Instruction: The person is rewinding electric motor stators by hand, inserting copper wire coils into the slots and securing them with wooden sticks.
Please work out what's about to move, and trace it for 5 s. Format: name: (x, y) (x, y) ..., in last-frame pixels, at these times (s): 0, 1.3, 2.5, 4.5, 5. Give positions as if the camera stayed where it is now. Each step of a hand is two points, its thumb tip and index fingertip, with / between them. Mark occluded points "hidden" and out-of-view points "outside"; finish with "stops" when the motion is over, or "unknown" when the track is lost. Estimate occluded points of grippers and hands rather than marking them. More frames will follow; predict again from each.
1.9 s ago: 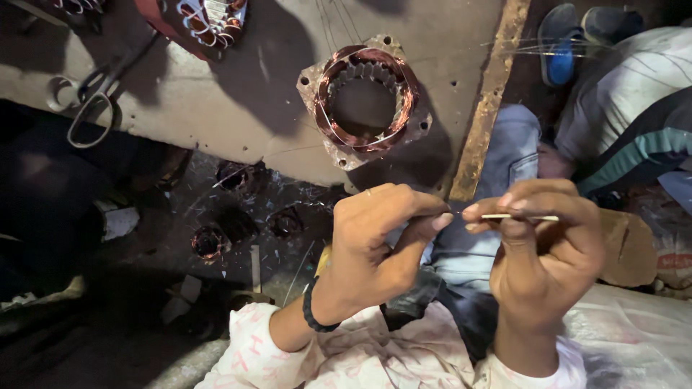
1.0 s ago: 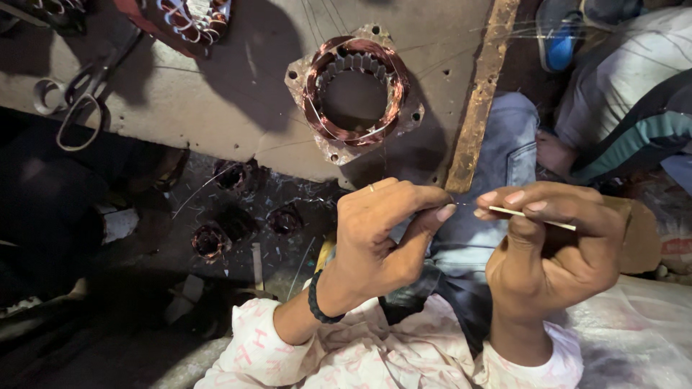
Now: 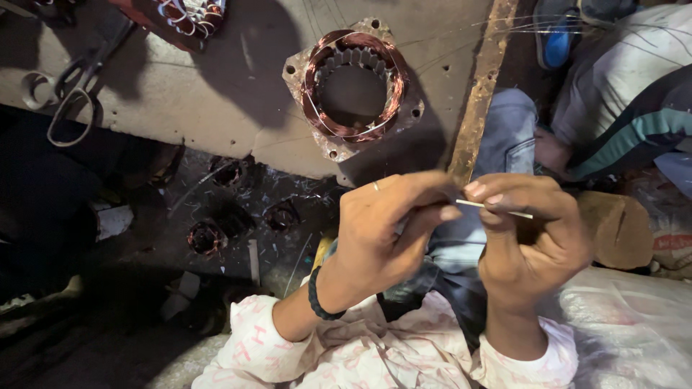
copper-wound motor stator: (354, 90) (354, 90) (354, 90) (346, 103) (348, 83)
thin white insulating sleeve: (494, 209) (483, 210) (385, 167) (314, 176) (293, 145)
left hand: (449, 209)/(449, 180) (430, 213)/(418, 189) (376, 231)/(398, 185) (375, 223)/(291, 178) (356, 212)/(325, 191)
right hand: (488, 195)/(502, 203) (492, 198)/(479, 199) (428, 215)/(422, 206) unknown

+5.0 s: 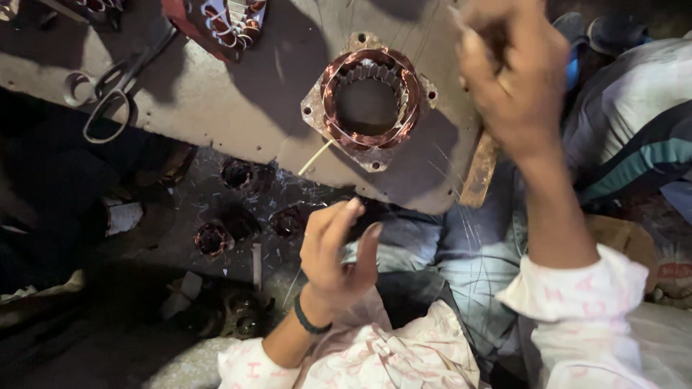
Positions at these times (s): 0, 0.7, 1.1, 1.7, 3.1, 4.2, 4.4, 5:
thin white insulating sleeve: (458, 22) (582, 251) (614, 275) (605, 274) (495, 227) (382, 172) stops
left hand: (377, 220)/(351, 197) (493, 237)/(507, 219) (493, 267)/(533, 237) (490, 268)/(526, 236) (465, 220)/(464, 203) (384, 274)/(384, 265) (407, 169)/(451, 106) (211, 108)/(218, 97)
right hand: (467, 38)/(476, 35) (572, 243)/(582, 245) (606, 267)/(618, 265) (601, 266)/(610, 265) (496, 220)/(500, 217) (401, 177)/(427, 153) (433, 130)/(438, 119) (615, 175)/(614, 171)

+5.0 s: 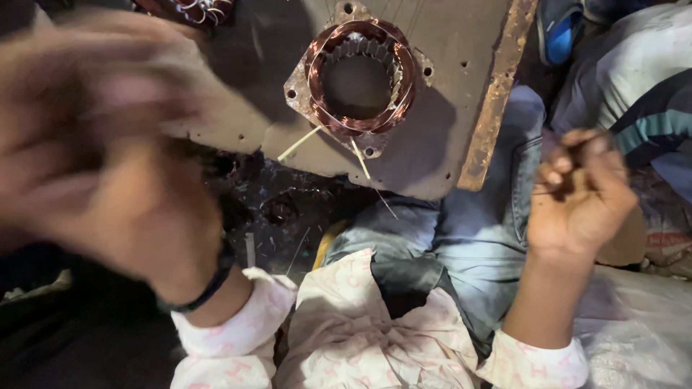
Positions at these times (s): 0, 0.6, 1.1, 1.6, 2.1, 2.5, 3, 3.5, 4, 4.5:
left hand: (169, 99)/(174, 85) (401, 207)/(404, 179) (308, 216)/(313, 215) (387, 190)/(438, 142) (391, 153)/(407, 139) (387, 153)/(411, 145) (394, 164)/(402, 149) (386, 170)/(404, 149) (389, 176)/(407, 151) (390, 175)/(409, 156)
right hand: (607, 147)/(606, 143) (426, 178)/(428, 166) (499, 200)/(507, 182) (475, 123)/(460, 123) (482, 137)/(466, 146) (429, 174)/(453, 137) (437, 163)/(441, 153) (441, 160)/(443, 150) (427, 166)/(442, 166) (427, 182)/(436, 170)

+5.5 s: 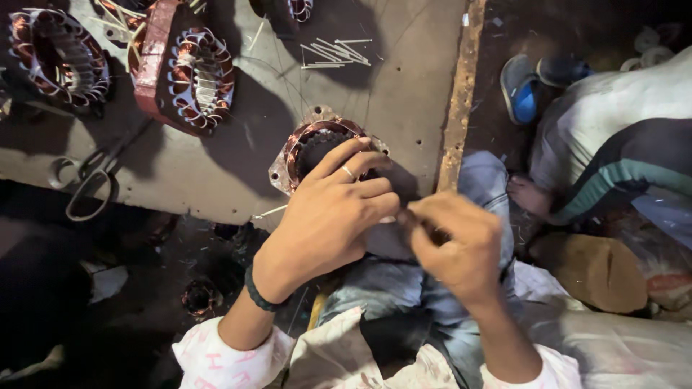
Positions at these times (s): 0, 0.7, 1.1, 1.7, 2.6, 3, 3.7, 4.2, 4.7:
thin white insulating sleeve: hidden hidden hidden hidden hidden hidden (353, 199) (353, 199) (346, 222)
left hand: (366, 228)/(381, 216) (372, 225)/(386, 209) (369, 227)/(378, 215) (370, 228)/(374, 217) (368, 227)/(375, 217) (370, 232)/(372, 215) (327, 257)/(302, 227) (324, 262)/(328, 245) (332, 236)/(341, 215)
right hand: (413, 232)/(416, 227) (411, 215)/(416, 203) (407, 228)/(410, 218) (411, 221)/(416, 215) (413, 222)/(413, 216) (517, 199)/(507, 185) (408, 162)/(388, 126) (380, 240)/(381, 225) (376, 213)/(385, 235)

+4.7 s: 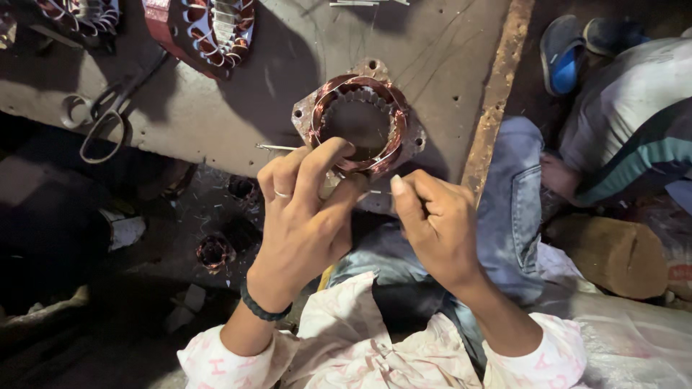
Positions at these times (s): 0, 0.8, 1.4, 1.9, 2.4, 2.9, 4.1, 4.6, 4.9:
thin white insulating sleeve: (365, 190) (385, 177) (390, 170) (385, 161) stops
thin white insulating sleeve: hidden hidden hidden hidden hidden hidden (470, 220) (491, 218) (493, 216)
left hand: (351, 204)/(362, 181) (369, 186)/(366, 171) (357, 200)/(374, 179) (354, 263)/(374, 242) (338, 234)/(341, 221) (367, 227)/(362, 221) (437, 235)/(437, 229) stops
right hand: (399, 182)/(405, 207) (403, 171)/(407, 168) (395, 163)/(427, 127) (377, 22)/outside unknown

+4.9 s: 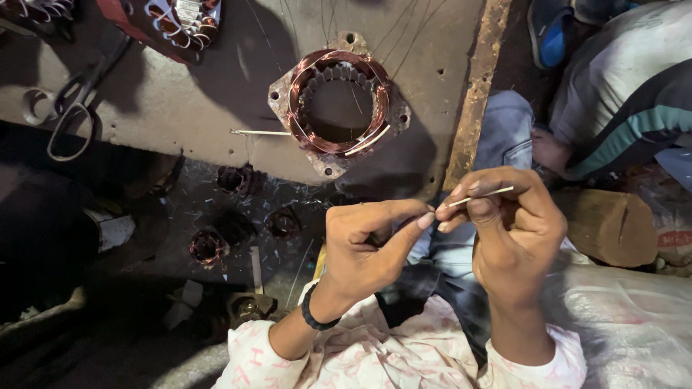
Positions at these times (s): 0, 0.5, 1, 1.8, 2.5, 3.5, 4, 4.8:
thin white insulating sleeve: (481, 197) (471, 212) (465, 221) (468, 218) (369, 188) (357, 193) (357, 193) hidden
left hand: (425, 217)/(425, 210) (434, 221)/(433, 211) (444, 229)/(441, 181) (441, 223)/(428, 212) (453, 376)/(470, 374) (230, 230)/(254, 217) (280, 202)/(269, 166) (393, 163)/(406, 141)
right hand: (476, 197)/(476, 191) (463, 208)/(467, 208) (473, 218)/(465, 219) (473, 212)/(462, 212) (379, 181)/(378, 167) (566, 121)/(571, 121) (368, 237)/(362, 199) (480, 142)/(463, 152)

